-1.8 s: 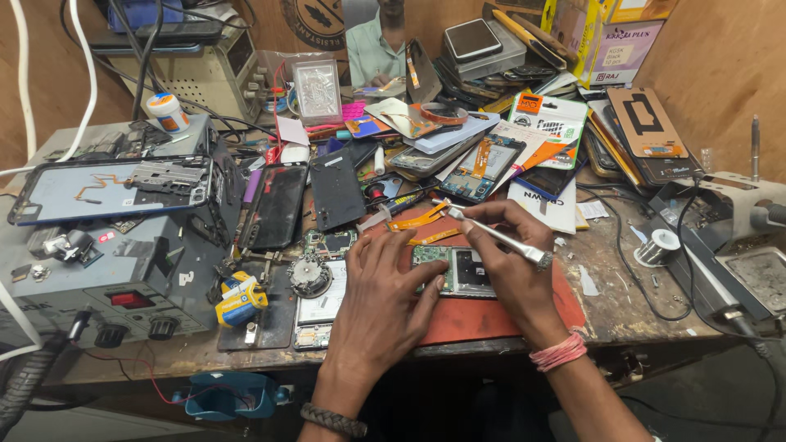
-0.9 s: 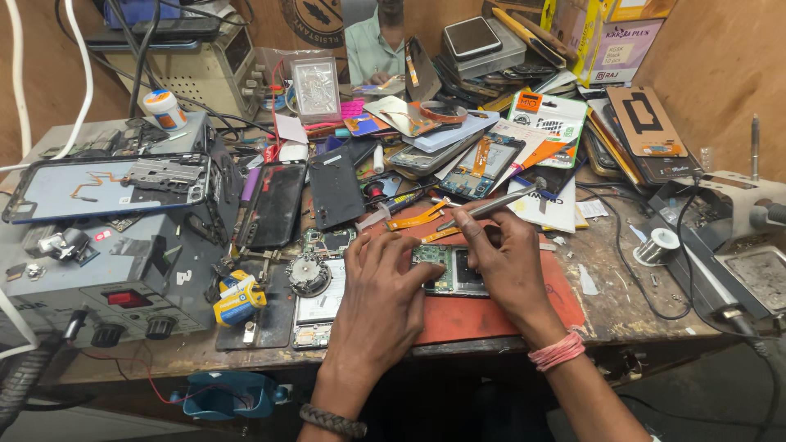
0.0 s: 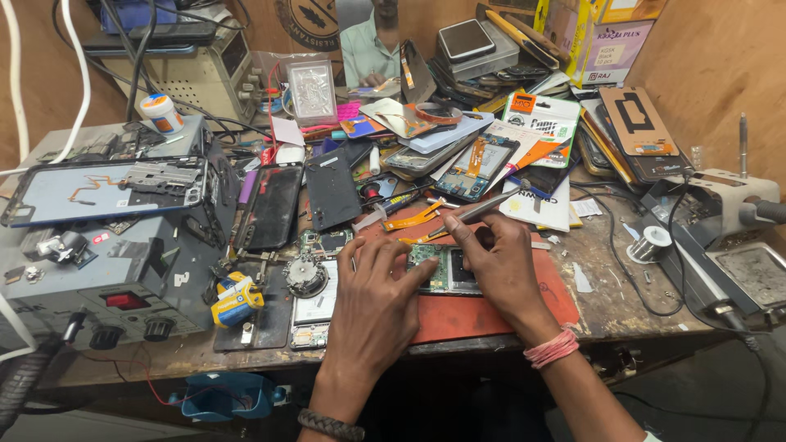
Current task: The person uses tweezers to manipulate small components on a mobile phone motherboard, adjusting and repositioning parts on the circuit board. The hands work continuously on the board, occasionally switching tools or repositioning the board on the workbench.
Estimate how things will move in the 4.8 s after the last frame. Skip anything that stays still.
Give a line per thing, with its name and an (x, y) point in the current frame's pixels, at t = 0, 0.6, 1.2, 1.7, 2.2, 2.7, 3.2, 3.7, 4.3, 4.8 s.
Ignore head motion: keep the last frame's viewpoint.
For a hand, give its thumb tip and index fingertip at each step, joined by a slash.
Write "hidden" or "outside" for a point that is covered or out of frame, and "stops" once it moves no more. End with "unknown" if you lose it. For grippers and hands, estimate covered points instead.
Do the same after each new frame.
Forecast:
silver metal blade tool: (479, 210) (476, 213) (466, 225) (463, 230) (468, 228) (476, 224) (485, 224) (486, 223) (464, 245) (473, 233)
left hand: (409, 287)/(431, 263) (411, 289)/(436, 279) (415, 290)/(438, 278) (413, 289)/(432, 277) (414, 290)/(432, 278) (414, 290)/(432, 280) (412, 289)/(431, 277) (395, 276)/(408, 247) (388, 277)/(399, 230) (390, 274)/(404, 234)
right hand: (449, 222)/(446, 217) (446, 222)/(445, 219) (436, 241)/(439, 236) (433, 241)/(433, 242) (433, 240)/(433, 240) (442, 234)/(443, 235) (452, 232)/(451, 236) (456, 237)/(453, 245) (424, 266)/(425, 262) (443, 243)/(443, 245)

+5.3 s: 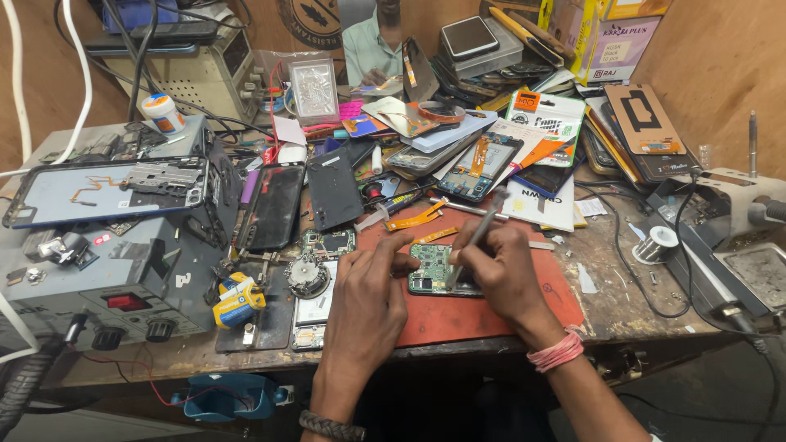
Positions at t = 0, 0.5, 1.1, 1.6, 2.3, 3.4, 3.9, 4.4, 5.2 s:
silver metal blade tool: (479, 233) (474, 231) (483, 223) (483, 223) (480, 223) (488, 216) (490, 227) (472, 207) (459, 209)
left hand: (392, 276)/(410, 234) (389, 275)/(409, 239) (391, 276)/(409, 238) (391, 279)/(409, 242) (392, 275)/(408, 241) (401, 283)/(424, 274) (403, 283)/(426, 274) (403, 289)/(434, 272) (407, 286)/(432, 275)
right hand: (459, 251)/(455, 260) (447, 245)/(451, 252) (453, 235)/(451, 238) (452, 231)/(453, 233) (452, 232)/(454, 233) (493, 209)/(492, 206) (468, 248)/(480, 248) (450, 229)/(460, 234) (435, 232)/(446, 228)

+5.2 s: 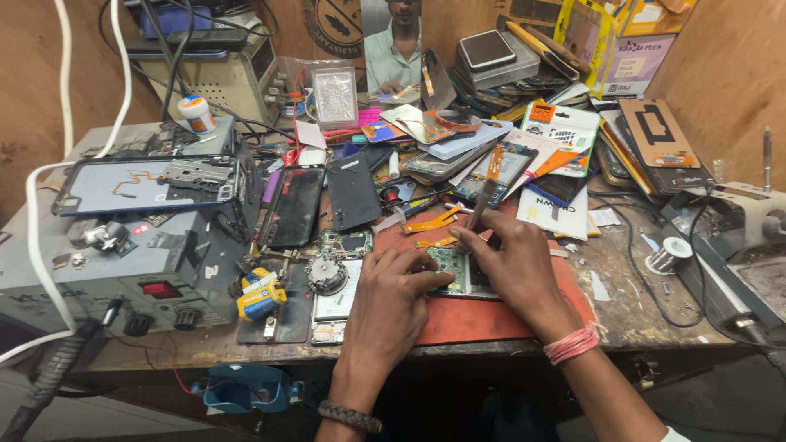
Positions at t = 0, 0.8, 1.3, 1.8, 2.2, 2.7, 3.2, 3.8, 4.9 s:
silver metal blade tool: (478, 214) (465, 212) (470, 213) (474, 212) (483, 213) (571, 236) (574, 244) stops
small phone camera module with flex connector: hidden hidden hidden hidden hidden hidden hidden (405, 288) (452, 259)
left hand: (425, 286)/(450, 276) (422, 285)/(445, 279) (419, 281)/(432, 278) (419, 281)/(434, 275) (421, 277)/(430, 283) (419, 278)/(430, 278) (423, 284)/(441, 271) (377, 249)/(391, 220) (405, 260)/(412, 246)
right hand: (453, 235)/(463, 232) (444, 230)/(456, 227) (446, 235)/(456, 236) (448, 237)/(461, 233) (462, 232)/(472, 246) (566, 247)/(581, 234) (487, 254)/(484, 243) (444, 266)/(450, 256) (469, 259)/(472, 252)

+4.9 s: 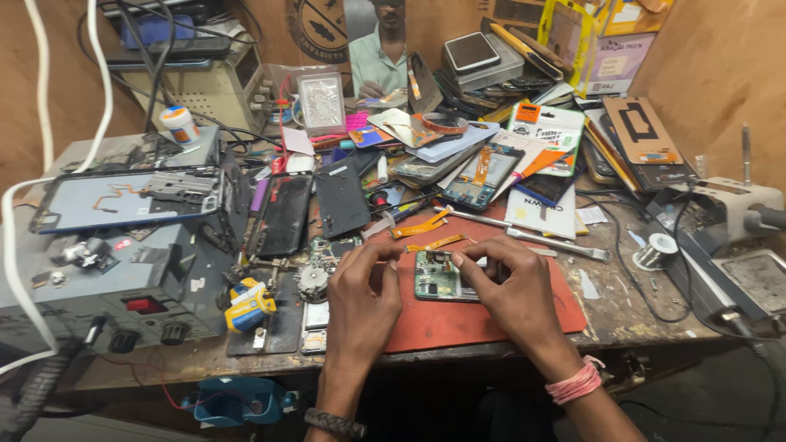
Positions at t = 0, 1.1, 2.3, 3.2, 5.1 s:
small phone camera module with flex connector: (438, 260) (438, 260) (427, 270) (428, 280) (437, 281)
left hand: (390, 262)/(397, 249) (421, 276)/(423, 256) (418, 274)/(419, 255) (410, 275)/(415, 261) (432, 287)/(426, 279)
right hand: (454, 260)/(457, 252) (456, 266)/(451, 247) (449, 269)/(450, 260) (446, 285)/(443, 273) outside

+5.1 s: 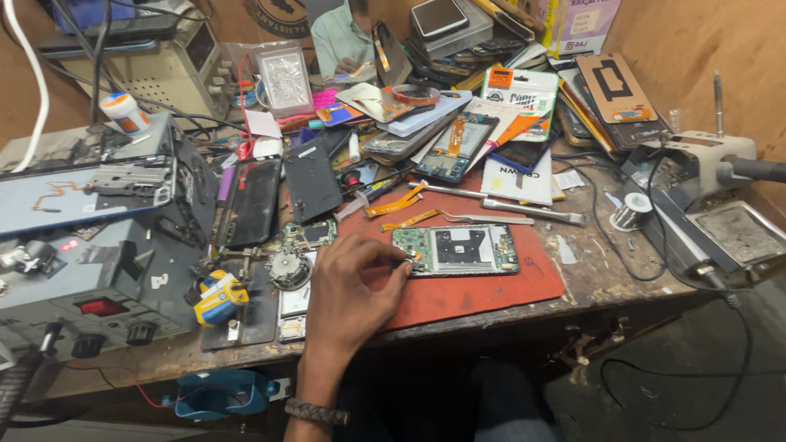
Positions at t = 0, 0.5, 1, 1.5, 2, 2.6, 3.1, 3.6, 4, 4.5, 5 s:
left hand: (406, 267)/(398, 259) (405, 271)/(395, 265) (397, 265)/(393, 258) (396, 267)/(393, 258) (400, 272)/(391, 261) (390, 263)/(389, 251) (392, 265)/(389, 257) (394, 267)/(390, 259) (386, 265)/(389, 258) (375, 256)/(388, 253) (379, 264)/(392, 261)
right hand: (699, 412)/(695, 402) (701, 339)/(697, 327) (423, 280)/(425, 264) (421, 275)/(421, 261) (422, 280)/(422, 258) (426, 271)/(426, 257) (427, 267)/(428, 255) (428, 267)/(430, 252) (426, 268)/(430, 253) (427, 268)/(419, 254) (426, 269)/(419, 255)

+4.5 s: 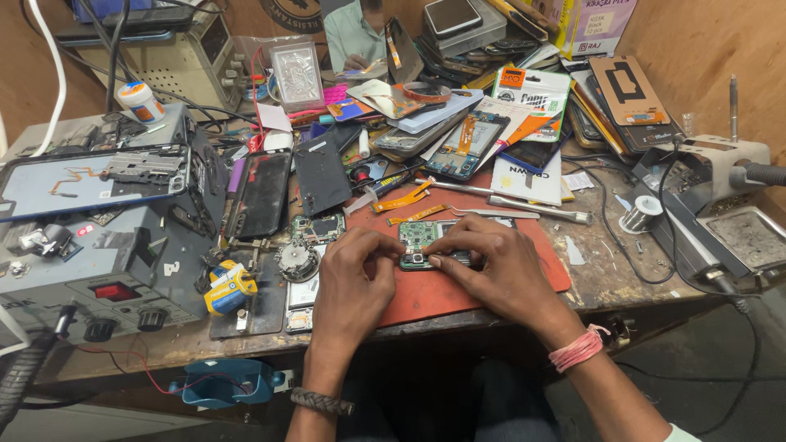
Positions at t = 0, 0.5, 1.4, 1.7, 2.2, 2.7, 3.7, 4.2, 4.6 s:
left hand: (386, 252)/(399, 249) (389, 259)/(402, 257) (390, 254)/(400, 251) (394, 255)/(403, 252) (395, 255)/(404, 253) (389, 255)/(399, 239) (405, 262)/(413, 253) stops

